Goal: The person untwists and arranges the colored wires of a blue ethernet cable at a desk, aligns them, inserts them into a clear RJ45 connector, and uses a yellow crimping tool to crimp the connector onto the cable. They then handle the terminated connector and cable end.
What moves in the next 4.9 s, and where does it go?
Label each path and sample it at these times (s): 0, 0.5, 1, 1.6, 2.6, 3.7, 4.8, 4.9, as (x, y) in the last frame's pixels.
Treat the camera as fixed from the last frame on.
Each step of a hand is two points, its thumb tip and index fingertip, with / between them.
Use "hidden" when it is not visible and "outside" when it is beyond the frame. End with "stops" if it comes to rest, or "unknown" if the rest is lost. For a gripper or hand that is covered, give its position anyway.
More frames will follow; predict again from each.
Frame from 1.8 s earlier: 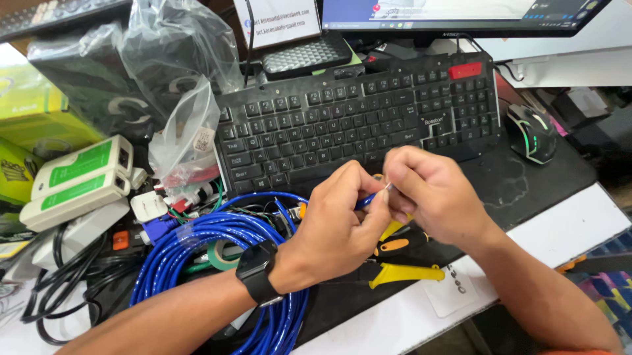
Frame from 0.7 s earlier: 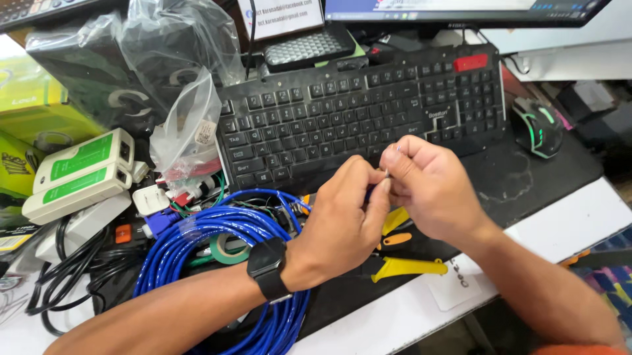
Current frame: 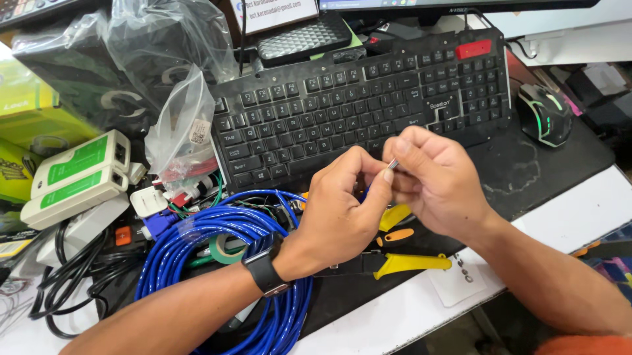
blue ethernet cable: (379, 177) (371, 193) (368, 184) (374, 179) (387, 172) (371, 193) stops
right hand: (402, 145)/(400, 161) (399, 157)/(400, 169) (390, 162)/(403, 166) (392, 151)/(403, 161) (389, 156)/(400, 170) (459, 137)/(404, 175) (396, 155)/(395, 168) (397, 152)/(396, 165)

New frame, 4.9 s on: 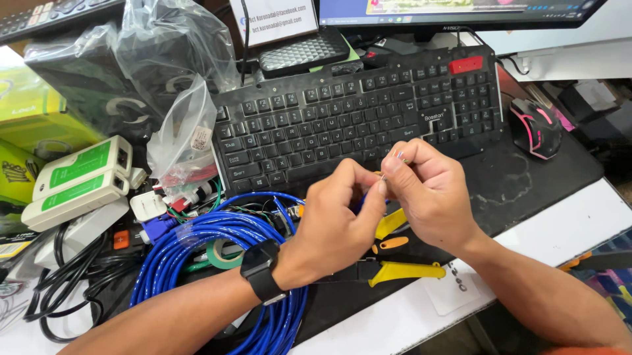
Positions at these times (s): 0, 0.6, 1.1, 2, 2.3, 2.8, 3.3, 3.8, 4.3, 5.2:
blue ethernet cable: (363, 199) (380, 177) (382, 178) (381, 178) (381, 178) (381, 178) (382, 178) (381, 178) (376, 172) (372, 166)
yellow-handled crimping tool: (370, 264) (370, 264) (370, 264) (370, 264) (370, 264) (370, 264) (370, 264) (370, 264) (370, 264) (418, 242)
left hand: (384, 187)/(374, 189) (383, 186)/(378, 191) (380, 185)/(375, 187) (379, 185)/(375, 187) (380, 184)/(375, 187) (380, 185)/(376, 187) (380, 185)/(376, 187) (380, 184)/(374, 186) (374, 179)/(370, 182) (373, 171)/(369, 176)
right hand: (393, 162)/(392, 174) (389, 170)/(394, 177) (421, 173)/(393, 173) (413, 176)/(393, 175) (413, 174)/(392, 176) (413, 176)/(392, 176) (409, 176)/(393, 179) (402, 175)/(389, 180) (407, 293)/(371, 211) (471, 262)/(420, 202)

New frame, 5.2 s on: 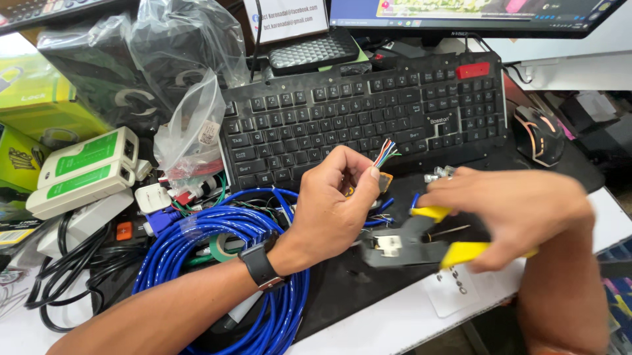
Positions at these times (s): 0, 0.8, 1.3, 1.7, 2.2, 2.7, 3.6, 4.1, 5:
blue ethernet cable: (376, 167) (372, 200) (373, 202) (373, 198) (380, 186) stops
yellow-handled crimping tool: (420, 245) (412, 139) (397, 167) (396, 166) (389, 159) stops
left hand: (377, 172)/(373, 177) (392, 191)/(387, 192) (390, 196)/(385, 192) (386, 192)/(380, 190) (386, 186)/(378, 190) (390, 185)/(387, 188) (390, 187)/(385, 192) (389, 189)/(382, 194) (382, 186)/(383, 190)
right hand: (470, 266)/(422, 205) (437, 173)/(390, 157) (416, 216)/(384, 184) (401, 208)/(389, 184) (396, 199)/(395, 186) (389, 197)/(388, 179) (392, 198)/(394, 184) (390, 201)/(389, 185) (388, 196)/(391, 180)

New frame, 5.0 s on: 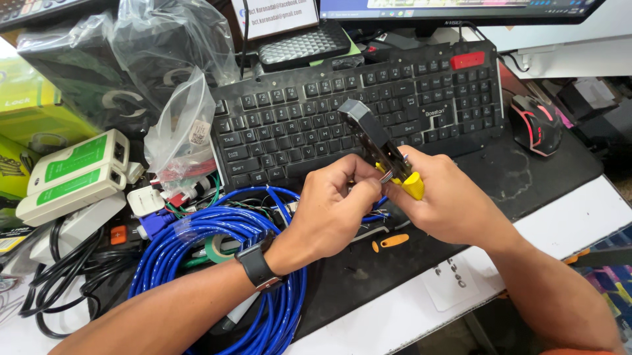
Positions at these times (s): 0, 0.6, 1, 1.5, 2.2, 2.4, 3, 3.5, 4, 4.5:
blue ethernet cable: (381, 180) (365, 197) (367, 196) (366, 201) (360, 199) stops
yellow-handled crimping tool: (387, 156) (388, 158) (386, 160) (416, 147) (417, 233) stops
clear RJ45 connector: hidden hidden hidden hidden hidden hidden hidden (398, 163) (409, 161) (413, 155)
left hand: (378, 181)/(379, 185) (385, 188)/(375, 190) (383, 192)/(376, 189) (388, 192)/(378, 195) (382, 186)/(375, 190) stops
right hand: (385, 190)/(388, 174) (387, 191)/(390, 177) (387, 193)/(389, 177) (422, 201)/(415, 130) (431, 277)/(409, 199) (424, 211)/(418, 181) (418, 193)/(421, 181) (406, 176)/(399, 161) (411, 169)/(399, 163) (421, 155)/(406, 141)

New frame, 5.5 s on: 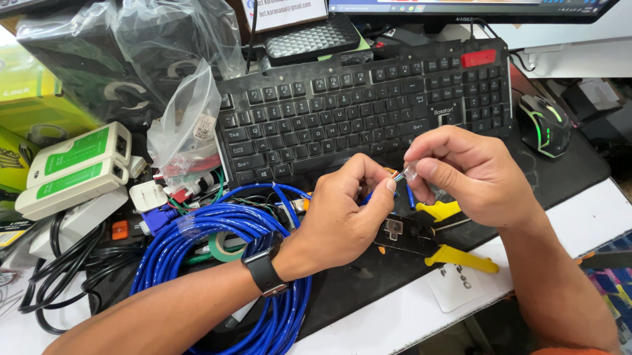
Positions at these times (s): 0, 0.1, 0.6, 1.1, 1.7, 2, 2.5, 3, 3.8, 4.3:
clear RJ45 connector: (411, 171) (409, 171) (404, 172) (407, 183) (410, 189) stops
left hand: (392, 186)/(388, 186) (393, 185)/(388, 186) (394, 188)/(390, 189) (396, 192)/(392, 178) (398, 196)/(387, 170) (396, 198)/(385, 168) (398, 200)/(386, 169) (398, 201)/(388, 173) (397, 205)/(393, 175) (395, 203)/(392, 175)
right hand: (425, 167)/(412, 160) (424, 165)/(414, 159) (420, 171)/(411, 158) (424, 176)/(411, 171) (426, 183)/(415, 175) stops

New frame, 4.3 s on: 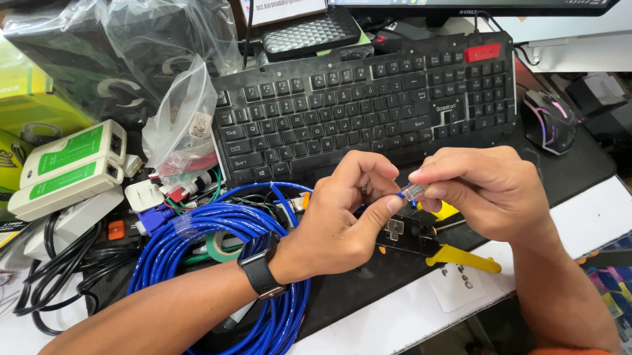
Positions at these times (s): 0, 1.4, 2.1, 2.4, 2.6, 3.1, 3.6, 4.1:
blue ethernet cable: (374, 203) (397, 192) (398, 193) (401, 190) (403, 187) (399, 191) stops
left hand: (396, 202)/(394, 174) (392, 195)/(393, 182) (396, 197)/(389, 180) (397, 195)/(391, 170) (401, 191)/(407, 190) (398, 195)/(401, 200) (399, 196)/(400, 205) (399, 197)/(413, 194)

